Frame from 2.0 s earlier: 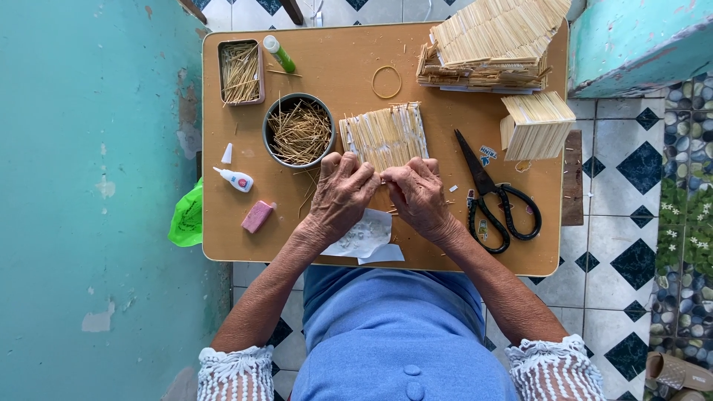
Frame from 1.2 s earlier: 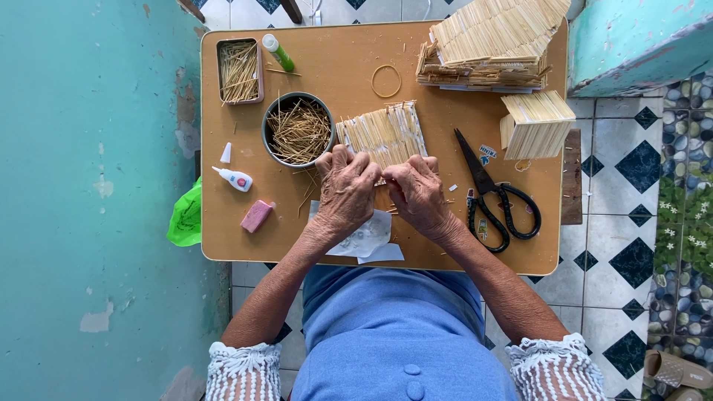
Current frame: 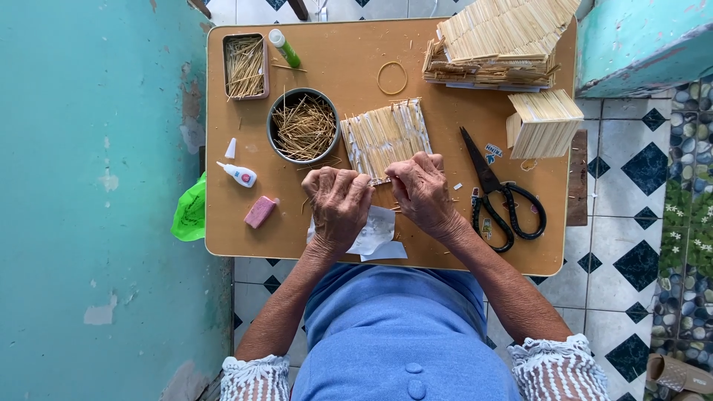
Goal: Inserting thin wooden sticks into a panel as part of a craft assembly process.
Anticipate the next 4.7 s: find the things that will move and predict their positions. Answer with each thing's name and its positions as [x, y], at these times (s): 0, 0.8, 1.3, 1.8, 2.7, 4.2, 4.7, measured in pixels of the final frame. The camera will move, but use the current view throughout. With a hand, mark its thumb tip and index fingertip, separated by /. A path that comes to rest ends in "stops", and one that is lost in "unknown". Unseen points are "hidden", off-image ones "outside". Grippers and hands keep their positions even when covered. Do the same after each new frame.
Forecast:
left hand: [370, 183]/[368, 181] [370, 181]/[368, 185] [370, 182]/[369, 184] [370, 182]/[367, 185] [369, 184]/[368, 186] [370, 194]/[366, 198] [372, 191]/[370, 198]

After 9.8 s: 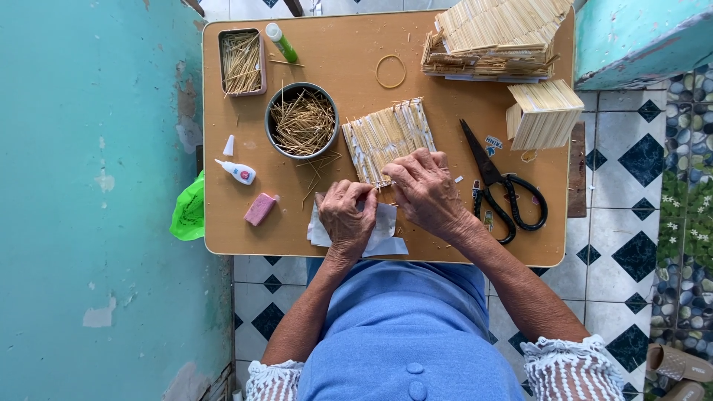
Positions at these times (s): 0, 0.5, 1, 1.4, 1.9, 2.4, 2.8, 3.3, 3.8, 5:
left hand: [375, 190]/[372, 193] [374, 190]/[372, 193] [375, 192]/[372, 193] [376, 193]/[366, 190] [374, 187]/[368, 179] [373, 190]/[378, 184] [374, 193]/[377, 188] [375, 194]/[378, 189] [375, 196]/[378, 191] [391, 190]/[377, 192]

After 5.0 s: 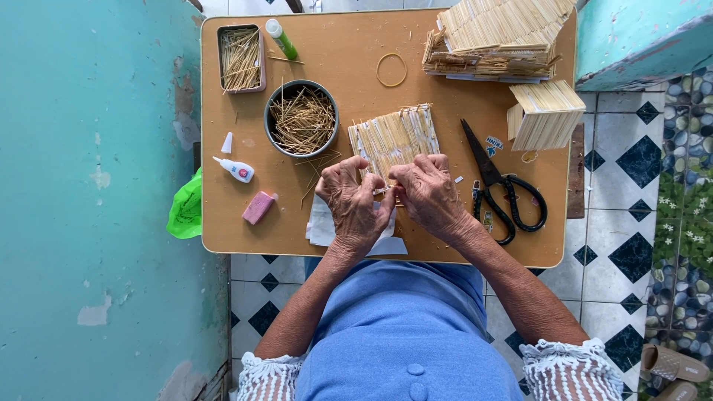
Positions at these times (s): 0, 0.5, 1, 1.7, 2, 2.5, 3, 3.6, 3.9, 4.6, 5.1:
left hand: [391, 189]/[378, 192] [389, 191]/[381, 193] [386, 184]/[381, 197] [388, 188]/[382, 195] [387, 187]/[386, 193] [387, 181]/[392, 183] [381, 186]/[383, 192] stops
right hand: [397, 186]/[392, 176] [395, 182]/[395, 185] [394, 182]/[397, 185] [395, 184]/[397, 183] [393, 186]/[397, 184] [392, 185]/[397, 180] [393, 186]/[399, 184] [406, 196]/[407, 183] stops

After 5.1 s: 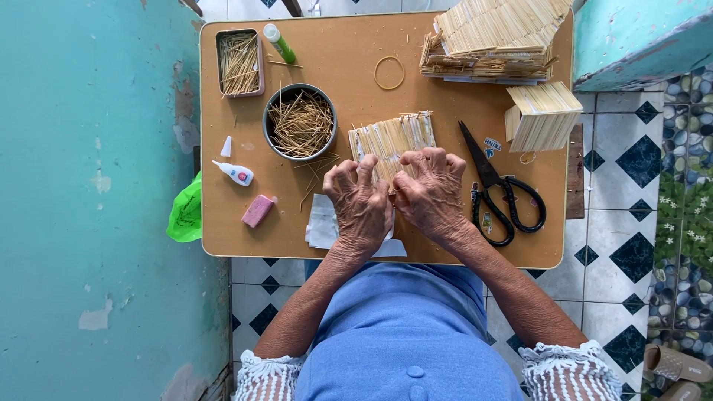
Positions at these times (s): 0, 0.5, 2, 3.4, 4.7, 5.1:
panel of thin wooden sticks: [394, 153] [399, 153] [392, 127] [399, 130] stops
left hand: [380, 196]/[379, 196] [379, 192]/[380, 195] [369, 174]/[367, 169] [372, 172]/[369, 163] [375, 169]/[372, 168] [373, 169]/[372, 168]
right hand: [403, 186]/[404, 188] [397, 190]/[404, 188] [396, 166]/[397, 158] [400, 169]/[401, 166] [380, 170]/[381, 172] [381, 170]/[379, 170]

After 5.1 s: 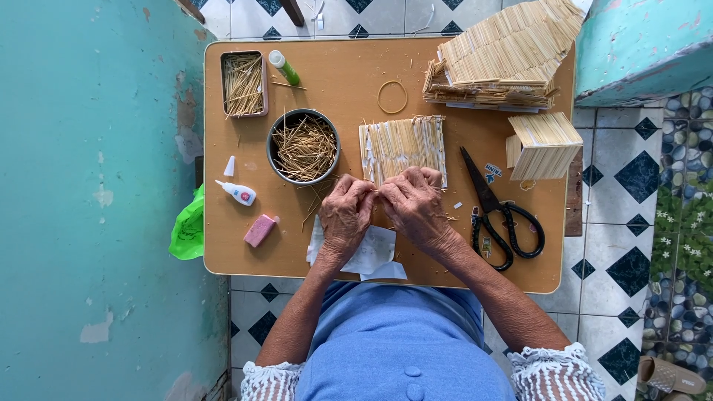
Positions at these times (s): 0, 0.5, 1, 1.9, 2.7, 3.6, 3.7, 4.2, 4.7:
panel of thin wooden sticks: [403, 154] [403, 156] [403, 157] [401, 154] [404, 160] stops
right hand: [383, 194]/[381, 196] [424, 197]/[418, 183] [411, 194]/[415, 188] [422, 175]/[419, 177] [406, 184]/[413, 185] [412, 187]/[413, 187] [418, 198]/[414, 187] [388, 213]/[383, 194] [388, 205]/[382, 195]

